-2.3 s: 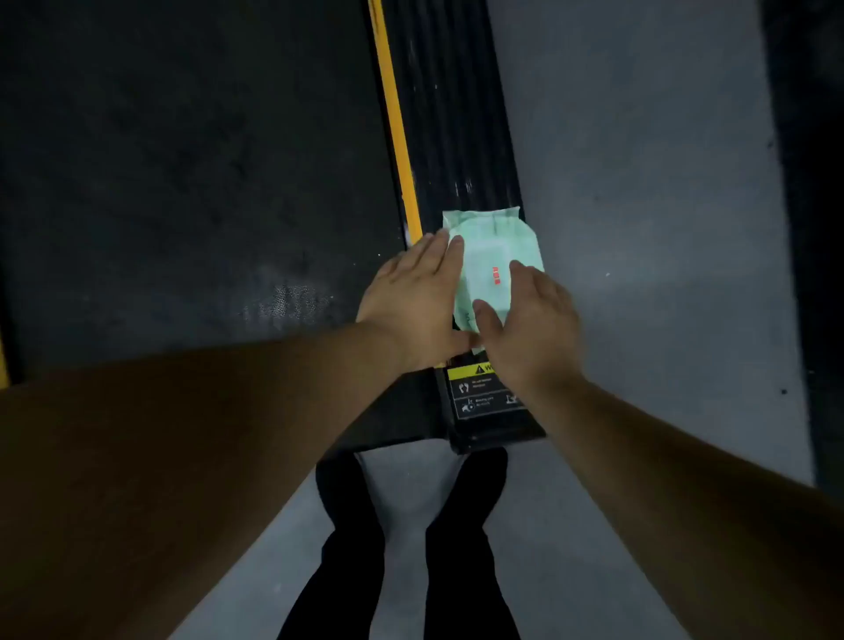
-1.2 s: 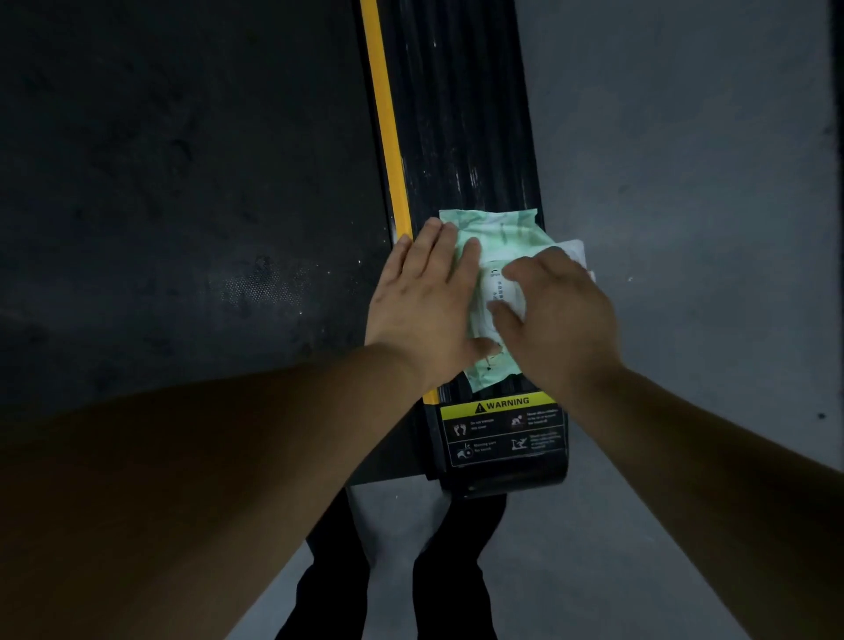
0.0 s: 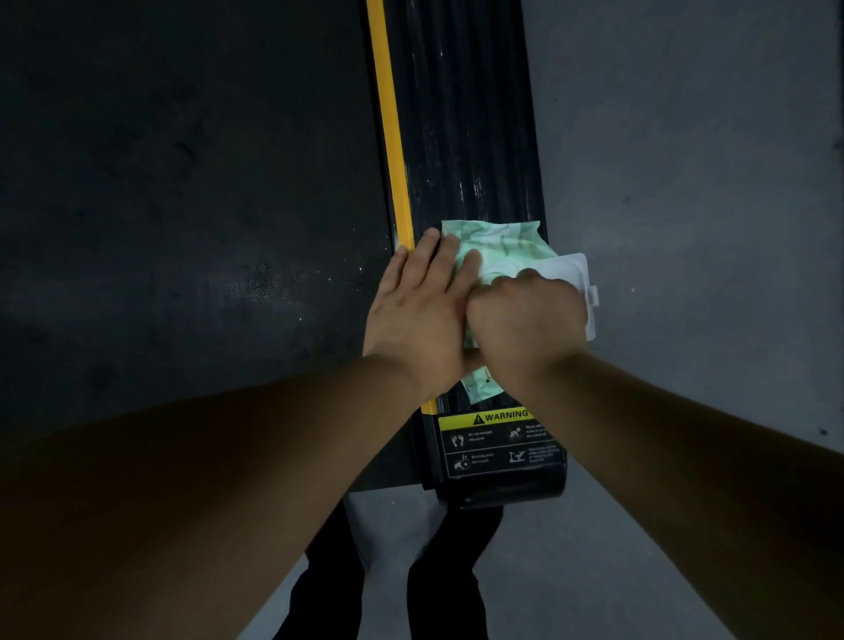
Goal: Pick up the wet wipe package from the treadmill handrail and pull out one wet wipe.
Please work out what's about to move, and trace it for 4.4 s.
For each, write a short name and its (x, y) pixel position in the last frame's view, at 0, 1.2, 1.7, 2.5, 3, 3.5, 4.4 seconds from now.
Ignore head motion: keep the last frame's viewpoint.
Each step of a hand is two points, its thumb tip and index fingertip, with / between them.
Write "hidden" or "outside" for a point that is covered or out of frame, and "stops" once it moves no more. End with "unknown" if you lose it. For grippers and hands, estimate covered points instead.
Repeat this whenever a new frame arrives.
light green wet wipe package: (498, 303) (500, 302) hidden hidden (531, 317) (508, 301) (553, 231)
white wet wipe: hidden (505, 306) hidden hidden (584, 247) (455, 231) (498, 280)
left hand: (500, 340)/(475, 242) (514, 335)/(493, 241) unknown
right hand: (514, 330)/(500, 342) (534, 297)/(532, 318) unknown

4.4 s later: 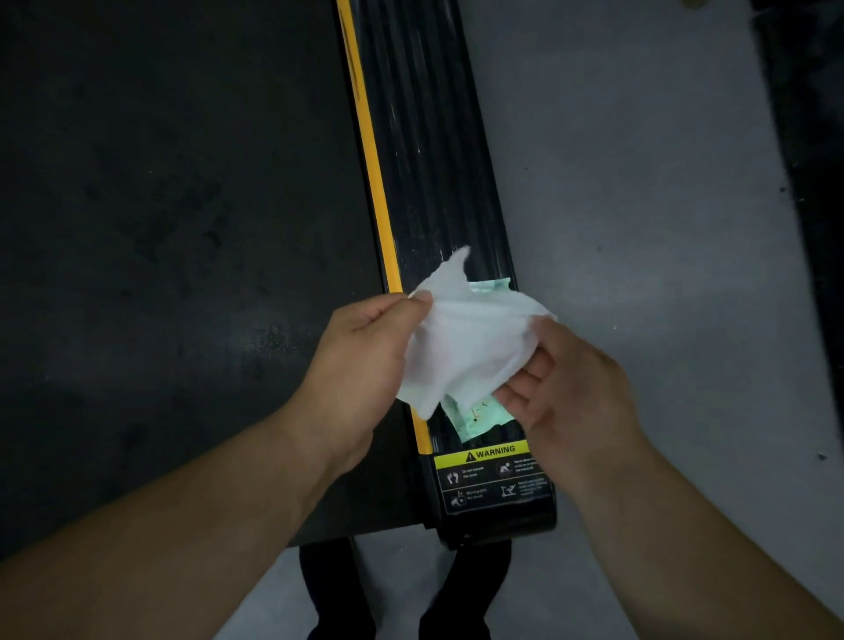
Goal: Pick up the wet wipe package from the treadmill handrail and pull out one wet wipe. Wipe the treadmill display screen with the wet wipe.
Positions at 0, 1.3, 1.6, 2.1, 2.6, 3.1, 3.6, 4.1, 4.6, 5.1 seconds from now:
white wet wipe: (464, 337) (480, 336) (496, 335) (536, 365) (456, 364) (467, 372) (568, 316) hidden hidden hidden
left hand: (424, 299)/(452, 323) (416, 329)/(420, 330) (425, 300)/(446, 304) (496, 359)/(508, 343) (463, 357)/(449, 327) (456, 343)/(463, 333) (419, 177)/(484, 259) unknown
right hand: (527, 324)/(509, 326) (538, 331)/(539, 332) (558, 297)/(546, 300) (517, 340)/(496, 324) (495, 342)/(463, 323) (486, 368)/(465, 343) (629, 202)/(655, 326) unknown

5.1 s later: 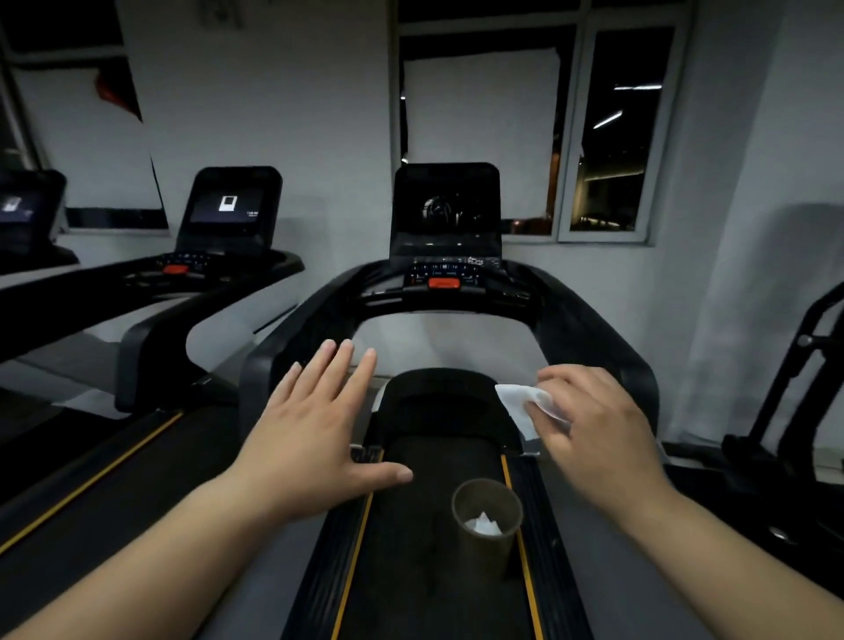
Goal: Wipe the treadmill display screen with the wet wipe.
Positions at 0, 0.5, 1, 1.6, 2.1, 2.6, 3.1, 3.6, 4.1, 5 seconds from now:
white wet wipe: (527, 408) (494, 263) (486, 163) (427, 156) (430, 167) (431, 173) (421, 186) (415, 201) stops
left hand: (417, 464)/(370, 333) (432, 293)/(412, 219) (450, 175)/(433, 115) (397, 160)/(386, 117) (402, 172)/(396, 140) (411, 178)/(407, 151) (400, 188)/(403, 163) (397, 207)/(403, 185) stops
right hand: (540, 409)/(539, 402) (505, 257)/(500, 258) (496, 152)/(491, 158) (439, 153)/(431, 145) (438, 161)/(434, 157) (431, 164)/(435, 168) (422, 180)/(422, 179) (415, 194)/(417, 200) (409, 197)/(408, 197) (414, 203)/(411, 199)

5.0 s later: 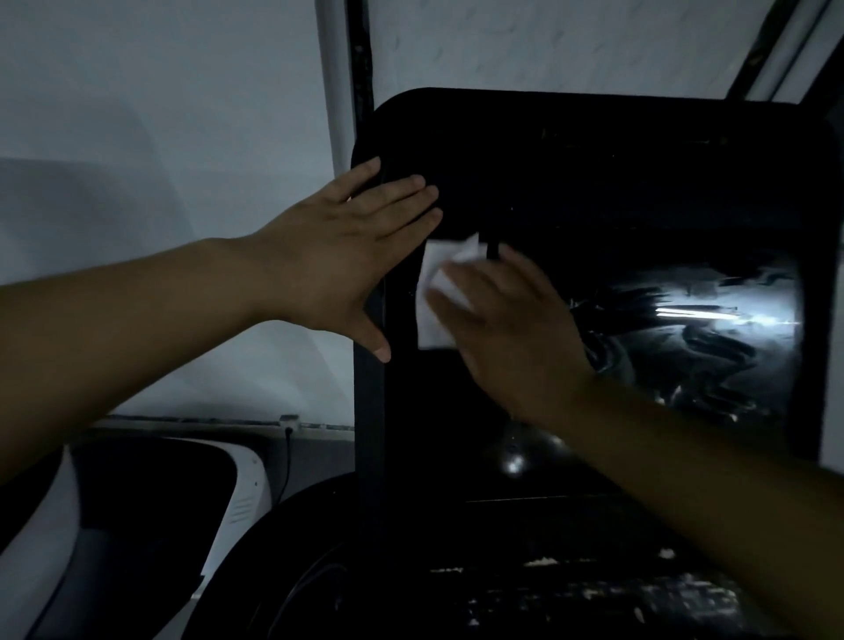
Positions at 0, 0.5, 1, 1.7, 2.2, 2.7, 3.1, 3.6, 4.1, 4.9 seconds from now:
white wet wipe: (448, 290) (457, 438) (477, 293) (492, 432) (514, 266) (518, 433) (534, 264) (538, 427) (564, 263) (578, 286)
left hand: (397, 352)/(428, 201) (398, 354)/(432, 207) (420, 368)/(457, 228) (439, 377)/(464, 221) (449, 381)/(462, 224) (466, 382)/(474, 224) (479, 380)/(480, 225) (512, 390)/(516, 230) (515, 389)/(521, 233) (528, 388)/(523, 233)
right hand: (466, 317)/(449, 286) (471, 453)/(452, 433) (488, 307)/(476, 287) (504, 449)/(490, 426) (522, 290)/(512, 266) (532, 455)/(517, 430) (543, 282)/(532, 262) (541, 453)/(537, 429) (566, 282)/(560, 261) (578, 307)/(569, 282)

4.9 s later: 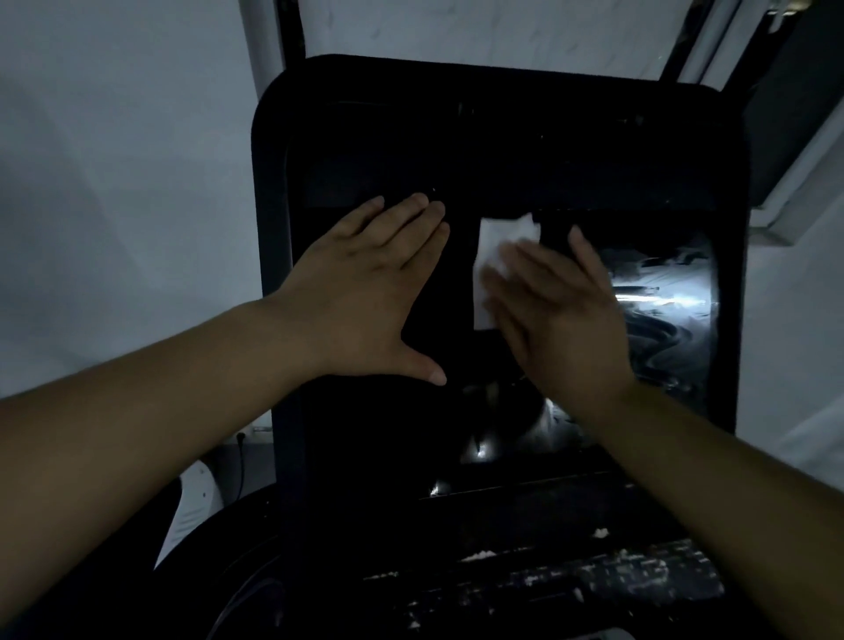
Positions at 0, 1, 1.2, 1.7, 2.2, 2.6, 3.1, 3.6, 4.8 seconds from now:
white wet wipe: (504, 269) (533, 270) (536, 245) (520, 452) (564, 444) (504, 446) (553, 392) (559, 266) (586, 310)
left hand: (451, 378)/(444, 214) (485, 379)/(477, 215) (487, 378)/(479, 216) (491, 380)/(481, 216) (494, 372)/(479, 216) (494, 374)/(481, 216) (501, 382)/(481, 215) (498, 379)/(479, 217) (546, 362)/(536, 215)
right hand: (504, 291)/(496, 266) (537, 291)/(529, 268) (541, 267)/(534, 245) (524, 484)/(513, 452) (568, 472)/(557, 450) (510, 473)/(495, 449) (552, 418)/(544, 389) (558, 288)/(554, 267) (583, 333)/(578, 317)

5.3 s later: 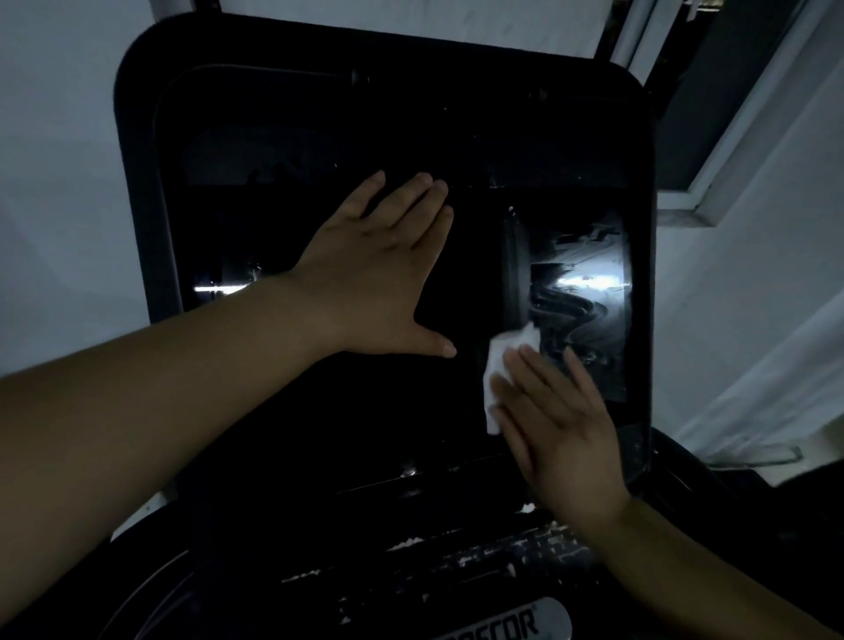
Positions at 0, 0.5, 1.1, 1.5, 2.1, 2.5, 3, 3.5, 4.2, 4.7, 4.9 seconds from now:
white wet wipe: (510, 375) (517, 236) (527, 382) (535, 219) (545, 391) (556, 328) (556, 248) (562, 415) (588, 251) (594, 373) (602, 268)
left hand: (460, 346)/(447, 192) (454, 351)/(447, 194) (496, 345)/(484, 195) (497, 346)/(485, 200) (505, 332)/(487, 197) (542, 332)/(523, 196) (531, 344)/(520, 200) (558, 320)/(534, 193) (556, 326)/(536, 194) stops
right hand: (505, 399)/(503, 375) (508, 261)/(505, 228) (521, 407)/(517, 373) (528, 249)/(524, 214) (541, 423)/(533, 390) (555, 352)/(546, 317) (554, 278)/(546, 245) (562, 447)/(548, 411) (584, 279)/(576, 252) (593, 403)/(580, 367) (599, 295)/(588, 262)

